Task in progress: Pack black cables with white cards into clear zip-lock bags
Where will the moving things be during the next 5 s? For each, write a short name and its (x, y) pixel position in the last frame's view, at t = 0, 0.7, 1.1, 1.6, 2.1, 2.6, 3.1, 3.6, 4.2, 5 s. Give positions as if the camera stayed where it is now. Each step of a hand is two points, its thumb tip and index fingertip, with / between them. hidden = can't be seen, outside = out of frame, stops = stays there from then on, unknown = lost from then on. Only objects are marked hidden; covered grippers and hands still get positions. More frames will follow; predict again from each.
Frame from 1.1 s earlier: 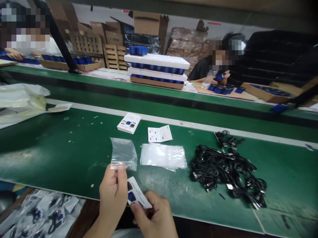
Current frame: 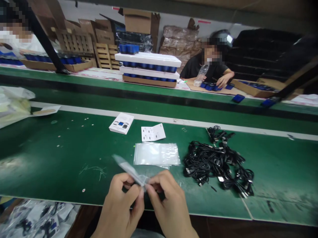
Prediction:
clear zip-lock bag: (129, 171) (131, 177) (131, 178) (127, 174) (128, 173) (135, 172) (134, 172) (138, 175) (139, 205) (142, 203)
white instruction card: (131, 172) (130, 174) (129, 175) (126, 172) (126, 170) (133, 169) (132, 170) (137, 173) (138, 208) (141, 206)
coiled black cable: hidden hidden (200, 134) (145, 188) (142, 188) (138, 179) (136, 178) (140, 181) (140, 205) (144, 205)
left hand: (135, 191)/(140, 194) (141, 182)/(139, 193) (140, 181)/(139, 192) (135, 184)/(137, 188) (137, 190)/(138, 195) (138, 193)/(143, 200) (138, 193)/(143, 199) (143, 197)/(148, 205) (149, 196)/(150, 196) (135, 185)/(135, 197)
right hand: (151, 186)/(147, 186) (205, 151)/(196, 145) (201, 134)/(201, 132) (150, 185)/(141, 201) (143, 198)/(132, 189) (144, 189)/(143, 188) (146, 184)/(143, 181) (150, 182)/(149, 175) (151, 189)/(151, 180) (159, 183)/(158, 194)

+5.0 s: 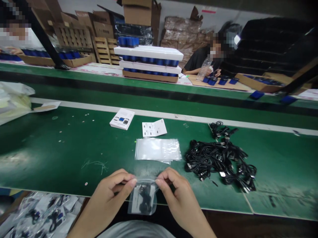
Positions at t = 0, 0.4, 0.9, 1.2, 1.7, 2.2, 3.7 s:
clear zip-lock bag: (143, 196) (142, 195) (145, 200) (143, 203) (146, 203) (143, 200) (143, 195)
white instruction card: (142, 200) (141, 197) (145, 210) (143, 214) (146, 208) (142, 205) (142, 200)
coiled black cable: (145, 198) (143, 197) (145, 207) (143, 210) (148, 206) (144, 204) (144, 198)
left hand: (136, 180)/(136, 191) (135, 177)/(135, 189) (142, 176)/(145, 187) (148, 185)/(143, 190) (140, 178)/(138, 193) (137, 177)/(136, 190) (139, 176)/(141, 181)
right hand: (160, 178)/(160, 188) (159, 178)/(158, 189) (151, 178)/(148, 190) (152, 183)/(149, 195) (155, 178)/(155, 192) (152, 183)/(150, 191) (157, 178)/(154, 186)

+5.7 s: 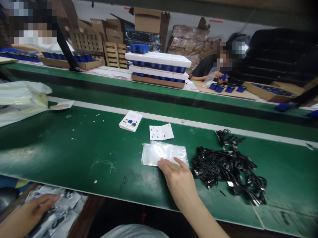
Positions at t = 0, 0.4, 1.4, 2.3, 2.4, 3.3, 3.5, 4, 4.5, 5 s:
clear zip-lock bag: (164, 155) (139, 176) (142, 174) (135, 178) (140, 178) (139, 173) (138, 173) (137, 162) (126, 159) (127, 160)
white instruction card: (161, 132) (161, 132) (161, 132) (161, 132) (161, 132) (157, 132) (159, 132) (154, 184) (140, 194) (142, 199)
right hand: (166, 164)/(157, 163) (152, 189)/(142, 184) (148, 193)/(156, 183) (156, 184)/(150, 190) (160, 176)/(155, 186) (151, 129)/(155, 126) (154, 129)/(157, 128) (166, 181)/(165, 190) (138, 200)/(147, 178) (153, 201)/(146, 197)

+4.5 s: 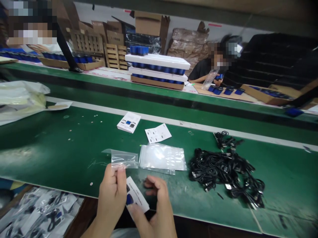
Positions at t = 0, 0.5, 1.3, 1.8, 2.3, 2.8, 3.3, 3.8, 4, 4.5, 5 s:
clear zip-lock bag: (123, 160) (124, 161) (132, 172) (135, 175) (136, 176) (137, 175) (136, 175) (134, 172) (136, 169) (140, 168) (141, 170)
white instruction card: (136, 196) (139, 202) (146, 186) (138, 177) (136, 173) (137, 173) (135, 173) (135, 170) (137, 168) (140, 167) (140, 167)
coiled black cable: hidden hidden hidden hidden hidden (192, 150) (164, 173) (158, 185) (157, 187) (156, 188) (147, 185)
left hand: (122, 167)/(124, 170) (124, 168)/(125, 176) (138, 182)/(136, 198) (141, 193)/(144, 198) (145, 185)/(143, 192) (146, 182)/(143, 194) (145, 179)/(141, 193) (140, 182)/(140, 187) (141, 184)/(143, 187) (142, 187)/(143, 193) (142, 194)/(145, 202)
right hand: (134, 202)/(144, 180) (150, 204)/(143, 199) (154, 192)/(148, 194) (153, 188)/(151, 184) (176, 175)/(167, 171) (196, 153)/(195, 153) (162, 183)/(162, 181) (152, 187)/(154, 186) (156, 189)/(157, 190) (153, 199)/(147, 180) (154, 199)/(146, 187)

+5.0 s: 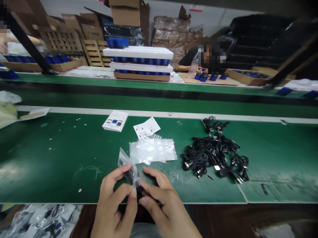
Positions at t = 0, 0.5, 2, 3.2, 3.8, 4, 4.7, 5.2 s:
clear zip-lock bag: (128, 169) (130, 169) (116, 179) (128, 181) (129, 212) (132, 197) (137, 187) (135, 186)
white instruction card: (126, 166) (127, 166) (110, 175) (120, 179) (126, 219) (130, 202) (136, 191) (135, 189)
coiled black cable: (136, 182) (134, 178) (123, 183) (121, 184) (127, 222) (132, 200) (138, 190) (138, 187)
left hand: (131, 192)/(136, 199) (131, 193)/(135, 202) (110, 171)/(94, 161) (125, 174)/(124, 167) (142, 201)/(148, 193) (143, 190)/(146, 186) (131, 172)/(131, 186) (134, 174)/(138, 180)
right hand: (143, 194)/(134, 184) (147, 190)/(136, 183) (147, 181)/(146, 184) (142, 188)/(140, 187) (137, 197)/(132, 196) (143, 193)/(144, 178) (153, 173)/(153, 183) (150, 174)/(148, 182)

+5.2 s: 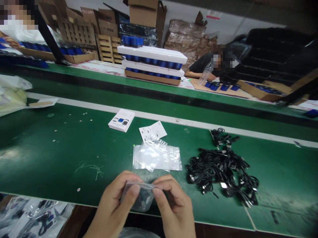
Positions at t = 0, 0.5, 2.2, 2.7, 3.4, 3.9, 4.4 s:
clear zip-lock bag: (139, 196) (142, 204) (131, 210) hidden hidden hidden hidden
white instruction card: (139, 200) hidden (130, 214) hidden hidden hidden hidden
coiled black cable: (142, 198) (141, 207) (130, 212) hidden hidden hidden hidden
clear zip-lock bag: hidden hidden hidden hidden (153, 148) (134, 171) (129, 177)
left hand: (139, 183)/(142, 189) (148, 196)/(153, 193) (130, 189)/(129, 202) unknown
right hand: (156, 186)/(153, 193) (158, 189)/(152, 204) (146, 194)/(149, 209) (156, 169)/(152, 170) (162, 144)/(159, 139) (147, 184)/(144, 172) (144, 193)/(136, 182)

